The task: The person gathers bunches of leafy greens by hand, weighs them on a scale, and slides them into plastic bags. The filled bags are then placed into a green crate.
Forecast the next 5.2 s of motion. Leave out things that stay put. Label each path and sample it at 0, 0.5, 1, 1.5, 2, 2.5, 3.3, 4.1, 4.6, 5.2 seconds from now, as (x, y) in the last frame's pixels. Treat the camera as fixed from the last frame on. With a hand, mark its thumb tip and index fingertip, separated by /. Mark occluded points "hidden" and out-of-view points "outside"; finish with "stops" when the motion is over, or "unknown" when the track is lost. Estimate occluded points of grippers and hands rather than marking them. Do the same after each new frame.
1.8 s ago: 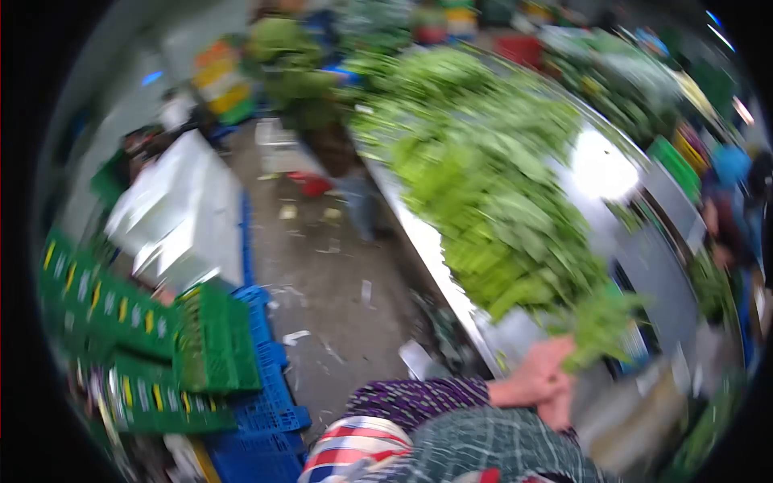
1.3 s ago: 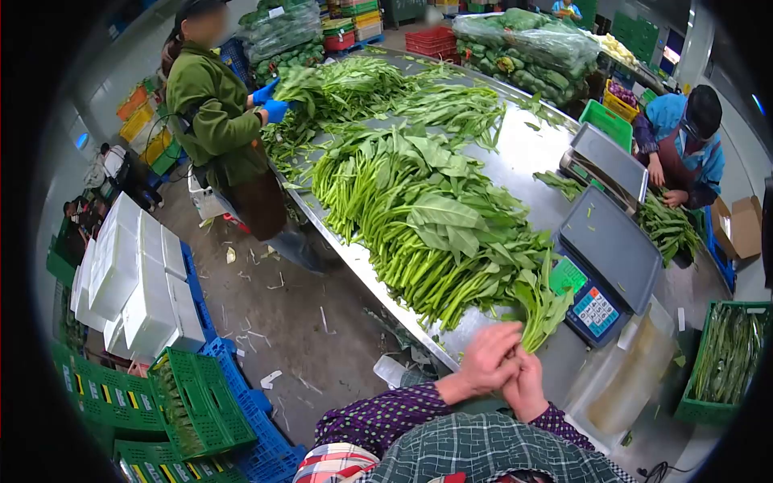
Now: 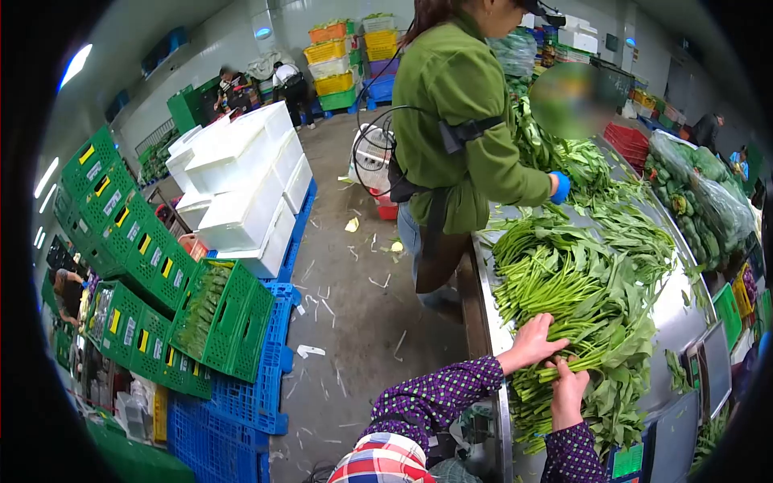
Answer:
bunch of leafy greens: (594, 353) (597, 342) (605, 333) (614, 344) (609, 306) (608, 316) (623, 309) (701, 318) (649, 447) (692, 441)
left hand: (565, 341)/(550, 320) (571, 341)/(556, 326) (594, 339)/(562, 347) (575, 310)/(568, 286) (580, 304)/(573, 304) (586, 301)/(570, 292) (600, 325)/(592, 308) (583, 340)/(584, 316) (581, 470)/(581, 467) outside
right hand: (563, 357)/(567, 352) (561, 355)/(562, 347) (582, 340)/(569, 333) (587, 346)/(586, 341) (582, 322)/(584, 319) (587, 308)/(583, 306) (596, 321)/(594, 316) (701, 344)/(685, 336) (629, 473)/(637, 457) (677, 457)/(673, 457)

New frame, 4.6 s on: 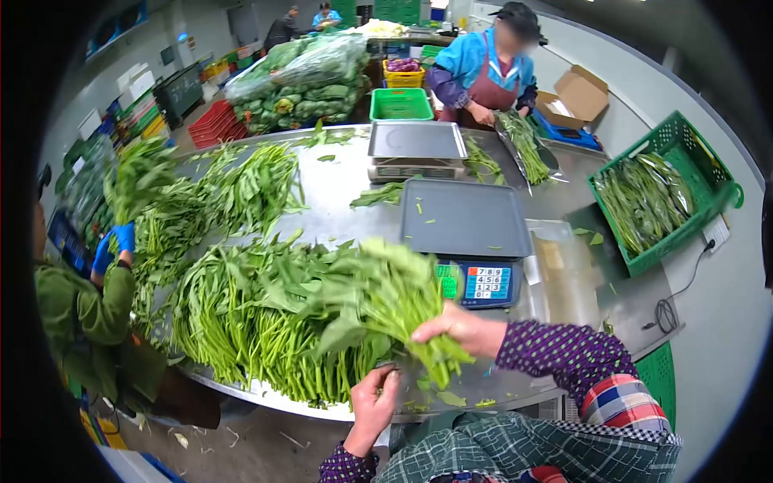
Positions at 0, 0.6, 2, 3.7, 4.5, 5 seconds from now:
bunch of leafy greens: (393, 302) (460, 199) (469, 207) (564, 311) (558, 320) (568, 281)
translucent beige plastic sheet: (556, 275) (556, 275) (556, 275) (556, 275) (571, 293) (563, 306)
left hand: (392, 375)/(392, 370) (423, 390)/(417, 388) (484, 388)/(473, 384) (537, 286)/(548, 272) (543, 301)/(529, 317) (569, 305)/(539, 283)
right hand: (412, 335)/(401, 315) (467, 223)/(466, 225) (486, 257)/(487, 255) (565, 283)/(555, 268) (566, 296)/(565, 283) (573, 296)/(585, 254)

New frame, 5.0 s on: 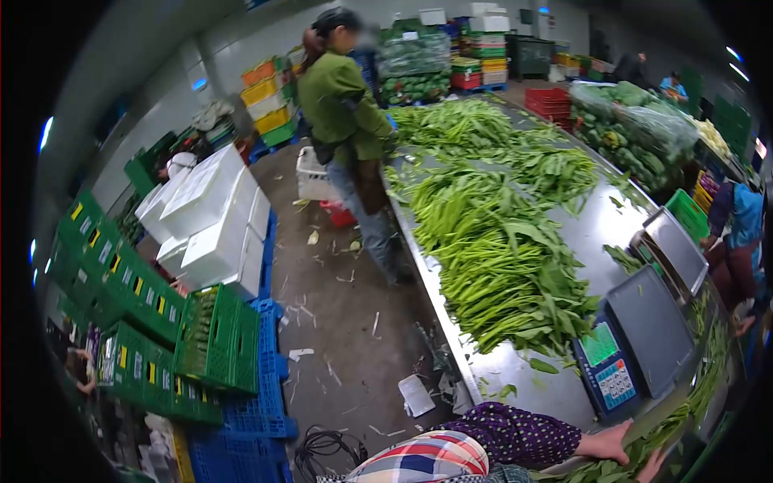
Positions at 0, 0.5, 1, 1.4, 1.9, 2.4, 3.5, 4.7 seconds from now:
bunch of leafy greens: (646, 441) (589, 478) outside outside outside outside outside outside
translucent beige plastic sheet: (610, 455) (600, 443) outside outside outside outside (574, 478) (589, 480)
clear plastic bag with label: hidden hidden (609, 472) (599, 479) (613, 467) (613, 464) (628, 464) (623, 481)
left hand: (623, 460)/(633, 425) (593, 470)/(605, 438) outside outside outside/(600, 481) (587, 479)/(591, 480) (602, 460)/(612, 442) (575, 469)/outside
right hand: (637, 450)/(676, 433) (615, 447)/(648, 433) outside unknown

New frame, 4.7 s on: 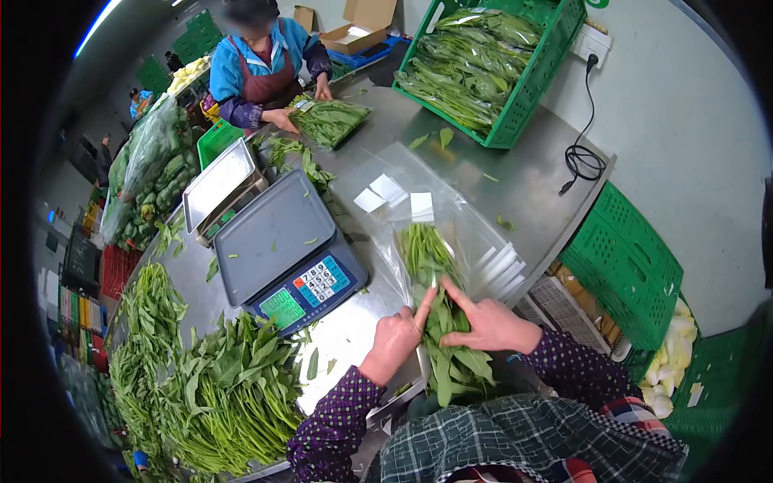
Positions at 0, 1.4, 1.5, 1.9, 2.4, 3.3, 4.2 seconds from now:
bunch of leafy greens: (441, 308) (438, 296) (438, 296) (442, 297) (449, 306) (407, 168) (447, 244)
translucent beige plastic sheet: (425, 302) (434, 292) (434, 292) (435, 292) (437, 302) (417, 217) (497, 15)
clear plastic bag with label: (429, 254) (442, 248) (445, 252) (441, 260) (445, 287) (415, 212) (463, 232)
left hand: (412, 321)/(428, 286) (398, 306)/(394, 301) (398, 306)/(402, 313) (401, 302)/(405, 307) (408, 353)/(412, 340) (273, 199)/(248, 150) (418, 286)/(416, 273)
right hand: (446, 341)/(449, 275) (475, 315)/(477, 291) (473, 322)/(478, 295) (479, 301)/(478, 282) (490, 335)/(487, 325) (529, 72)/(504, 52) unknown

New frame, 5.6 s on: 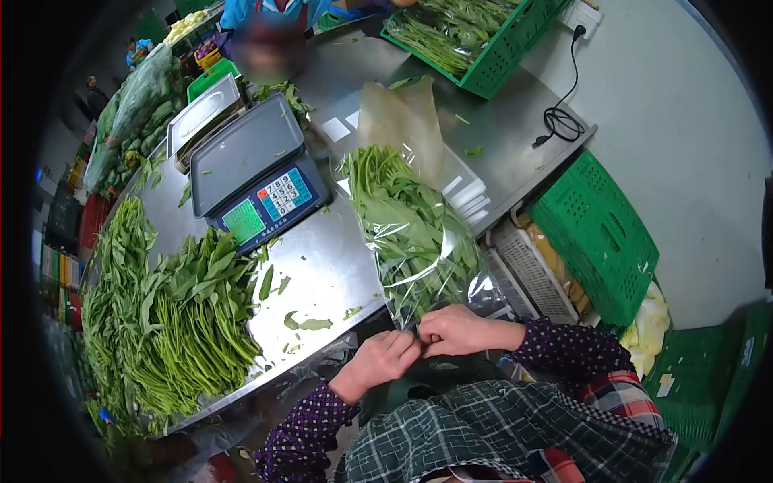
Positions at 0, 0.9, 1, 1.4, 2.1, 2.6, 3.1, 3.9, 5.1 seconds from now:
bunch of leafy greens: (411, 229) (403, 232) (400, 237) (402, 244) (382, 244) (391, 236) (426, 132) hidden outside
translucent beige plastic sheet: (401, 127) (401, 127) (401, 127) (401, 127) (401, 127) (401, 127) (401, 127) (401, 127) (344, 153)
clear plastic bag with label: (413, 239) (408, 246) (406, 248) (404, 246) (384, 249) (391, 236) (427, 131) hidden outside
left hand: (407, 355)/(411, 347) (395, 366)/(396, 361) (380, 368)/(382, 359) (383, 341)/(385, 330) (350, 333)/(352, 309) (349, 277)/(355, 255) (340, 131)/(358, 131) unknown
right hand: (428, 355)/(431, 343) (525, 369)/(522, 363) (533, 362)/(527, 350) (478, 296)/(476, 301) (449, 279)/(439, 259) (450, 142)/(456, 150) (477, 91)/(459, 74) unknown

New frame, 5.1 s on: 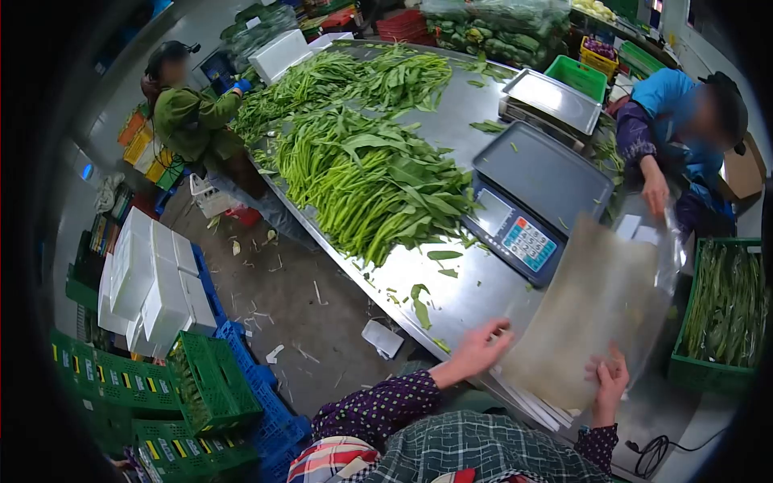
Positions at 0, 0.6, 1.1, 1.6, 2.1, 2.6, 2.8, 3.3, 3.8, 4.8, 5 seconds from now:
translucent beige plastic sheet: (582, 314) (393, 200) stops
bunch of leafy greens: hidden (423, 213) (423, 213) (426, 204) (426, 204) (425, 205) (423, 200) (428, 212) (441, 225) (447, 228) (448, 230)
left hand: (504, 331)/(503, 321) (346, 190)/(335, 168) (351, 188)/(344, 169) (362, 211)/(358, 192) (354, 208)/(354, 196) (338, 193)/(333, 187) (348, 200)/(347, 199) (347, 213)/(344, 205) (348, 221)/(346, 217) (384, 244)/(386, 246) (383, 244)/(385, 242)
right hand: (602, 363)/(610, 345) (473, 307)/(486, 289) (353, 215)/(361, 216) (371, 189)/(370, 192) (367, 192)/(370, 191) (364, 193)/(369, 193) (358, 189)/(370, 187) (362, 202)/(377, 202) (377, 221)/(386, 215) (389, 239)/(397, 236) (391, 241)/(398, 239)

